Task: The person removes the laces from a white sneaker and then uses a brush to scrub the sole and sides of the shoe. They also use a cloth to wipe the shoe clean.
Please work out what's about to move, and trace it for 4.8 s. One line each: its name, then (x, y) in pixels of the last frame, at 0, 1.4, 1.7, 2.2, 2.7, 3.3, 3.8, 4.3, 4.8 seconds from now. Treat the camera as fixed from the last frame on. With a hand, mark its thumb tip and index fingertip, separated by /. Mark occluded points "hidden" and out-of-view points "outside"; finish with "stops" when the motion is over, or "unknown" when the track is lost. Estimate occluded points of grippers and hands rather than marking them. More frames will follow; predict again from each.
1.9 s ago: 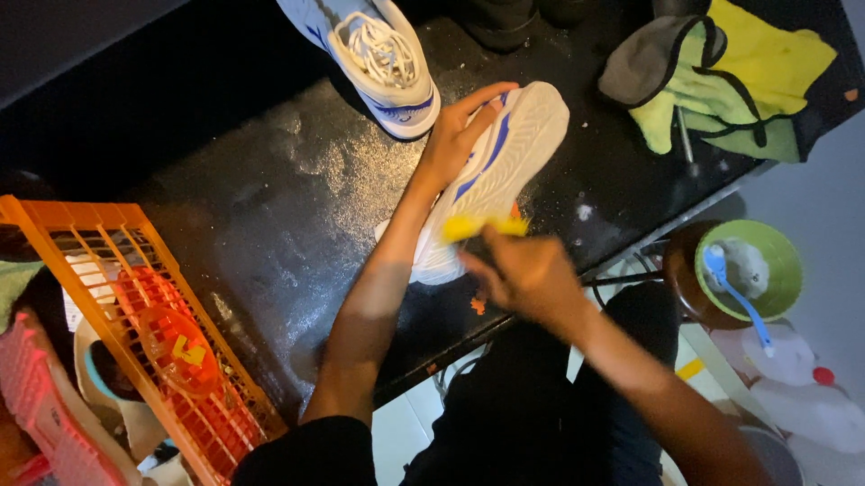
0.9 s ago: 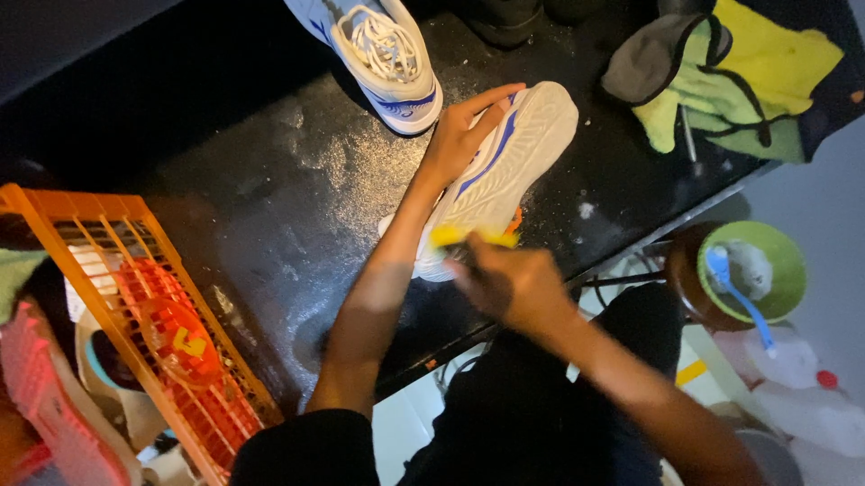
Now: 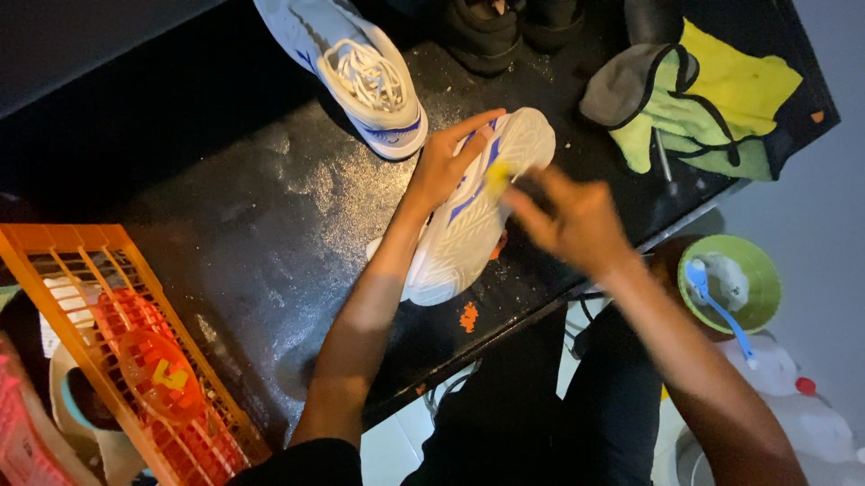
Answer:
white sneaker with blue stripes: (473, 209) (487, 199) (478, 206) (476, 202) (475, 203) (479, 201) (489, 213) (493, 209) (490, 201)
yellow-bristled scrub brush: (511, 181) (476, 250) (503, 194) (509, 175) (516, 162) (687, 114) (538, 225) (526, 219) (523, 218)
left hand: (487, 128)/(503, 111) (490, 127)/(504, 112) (486, 124)/(499, 109) (483, 122)/(496, 105) (484, 121)/(498, 103) (480, 121)/(497, 101) (485, 131)/(516, 113) (521, 146)/(526, 115) (529, 125)/(532, 109)
right hand: (503, 194)/(521, 183) (459, 273)/(482, 266) (496, 213)/(502, 190) (503, 196)/(507, 171) (501, 171)/(515, 168) (704, 86)/(724, 74) (521, 241)/(529, 205) (512, 229)/(526, 195) (507, 221)/(527, 197)

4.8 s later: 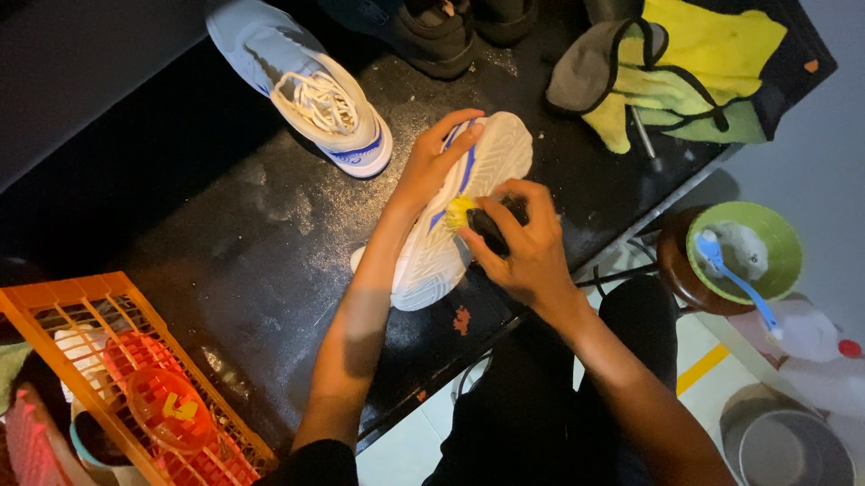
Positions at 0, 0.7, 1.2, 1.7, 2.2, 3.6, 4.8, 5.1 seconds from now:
white sneaker with blue stripes: (454, 207) (453, 204) (447, 208) (442, 210) (436, 223) (448, 206) (446, 212) (444, 205)
yellow-bristled scrub brush: (481, 221) (607, 128) (669, 77) (522, 177) (455, 178) (569, 122) (463, 155) (449, 191)
gray and light green cloth: (604, 78) (592, 62) (601, 88) (482, 176) (515, 199) (568, 127) stops
left hand: (479, 127)/(484, 109) (434, 112)/(457, 103) (431, 112)/(459, 100) (433, 113)/(460, 100) (438, 115)/(452, 109) (429, 112)/(450, 96) (436, 121)/(452, 107) (435, 121)/(450, 106)
right hand: (466, 227)/(482, 200) (620, 76)/(622, 75) (695, 14)/(678, 6) (500, 111)/(470, 84) (435, 136)/(427, 99) (578, 73)/(567, 78) (453, 162)/(470, 97) (438, 198)/(461, 143)

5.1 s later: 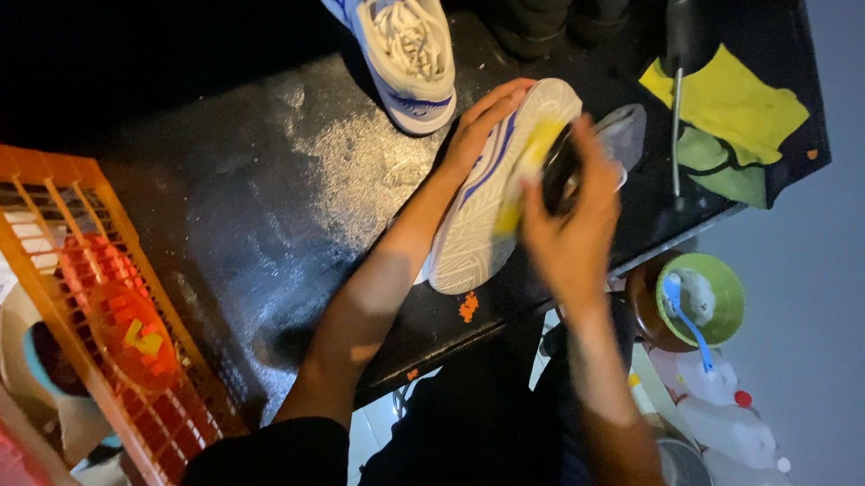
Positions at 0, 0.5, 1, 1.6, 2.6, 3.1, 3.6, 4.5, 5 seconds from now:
white sneaker with blue stripes: (495, 186) (510, 184) (519, 189) (525, 187) (513, 192) stops
yellow-bristled scrub brush: (543, 173) (578, 181) (591, 179) (584, 212) (589, 169) (591, 169) (589, 164) (580, 196) (562, 193)
left hand: (518, 96)/(534, 86) (530, 99)/(542, 85) (538, 95)/(547, 82) (541, 100)/(547, 83) (523, 98)/(529, 79) stops
right hand: (527, 176)/(577, 126) (565, 187)/(609, 134) (582, 180)/(629, 129) (573, 221)/(609, 164) (585, 167)/(620, 113) (591, 162)/(625, 115) (589, 154)/(617, 113) (572, 192)/(618, 145) (557, 183)/(590, 147)

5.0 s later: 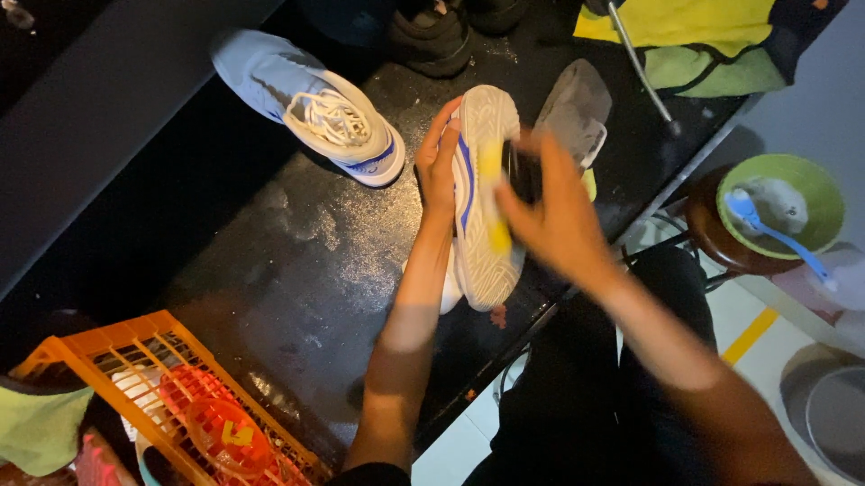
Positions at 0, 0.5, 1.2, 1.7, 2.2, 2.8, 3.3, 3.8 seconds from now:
yellow-bristled scrub brush: (508, 192) (509, 195) (518, 111) (533, 164) (509, 92) (497, 111) (502, 138) (500, 190)
right hand: (498, 185)/(514, 141) (499, 194)/(515, 150) (509, 93)/(536, 40) (519, 186)/(569, 124) (506, 90)/(533, 23) (492, 108)/(507, 51) (495, 142)/(522, 77) (492, 206)/(514, 141)

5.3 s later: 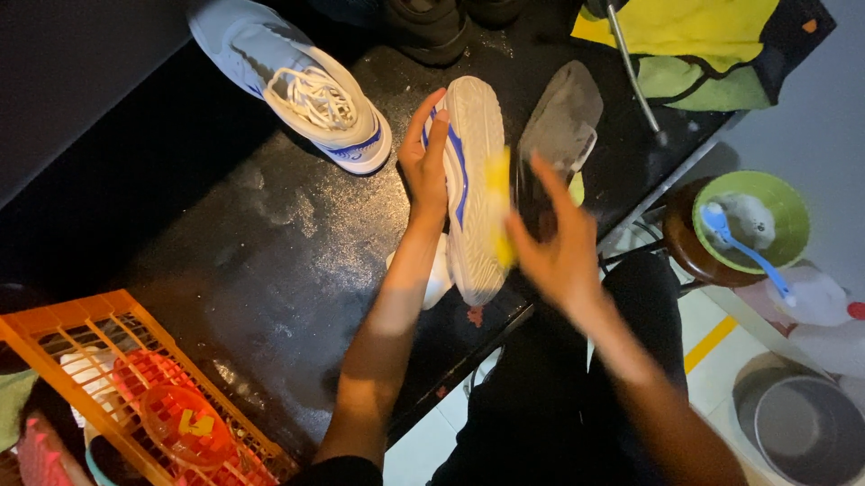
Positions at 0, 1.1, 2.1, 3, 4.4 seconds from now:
yellow-bristled scrub brush: (515, 205) (494, 257) (483, 295) (507, 174) (505, 221)
right hand: (513, 218)/(535, 156) (490, 279)/(513, 216) (478, 323)/(500, 268) (495, 179)/(528, 125) (499, 234)/(517, 174)

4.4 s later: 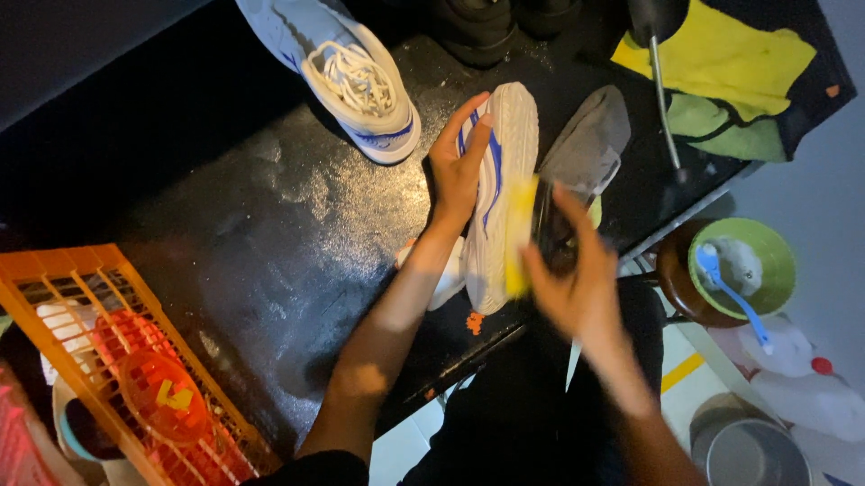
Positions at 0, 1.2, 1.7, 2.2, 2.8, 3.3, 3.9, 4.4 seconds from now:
white sneaker with blue stripes: (497, 193) (579, 214) (545, 203) (537, 213) (530, 233) (495, 236) (501, 228) (499, 230)
yellow-bristled scrub brush: (535, 235) (575, 288) (592, 254) (564, 249) (600, 258) (582, 210) (580, 175) (573, 177)
left hand: (485, 118)/(484, 95) (605, 178)/(602, 116) (575, 153)/(546, 102) (561, 124)/(549, 94) (564, 126)/(563, 120) (532, 137)/(528, 137) (526, 128)/(524, 127) (512, 128)/(516, 124)
right hand: (527, 247)/(557, 190) (559, 302)/(623, 245) (576, 270)/(646, 213) (539, 266)/(610, 219) (582, 276)/(648, 216) (573, 212)/(628, 174) (573, 173)/(621, 137) (568, 174)/(611, 137)

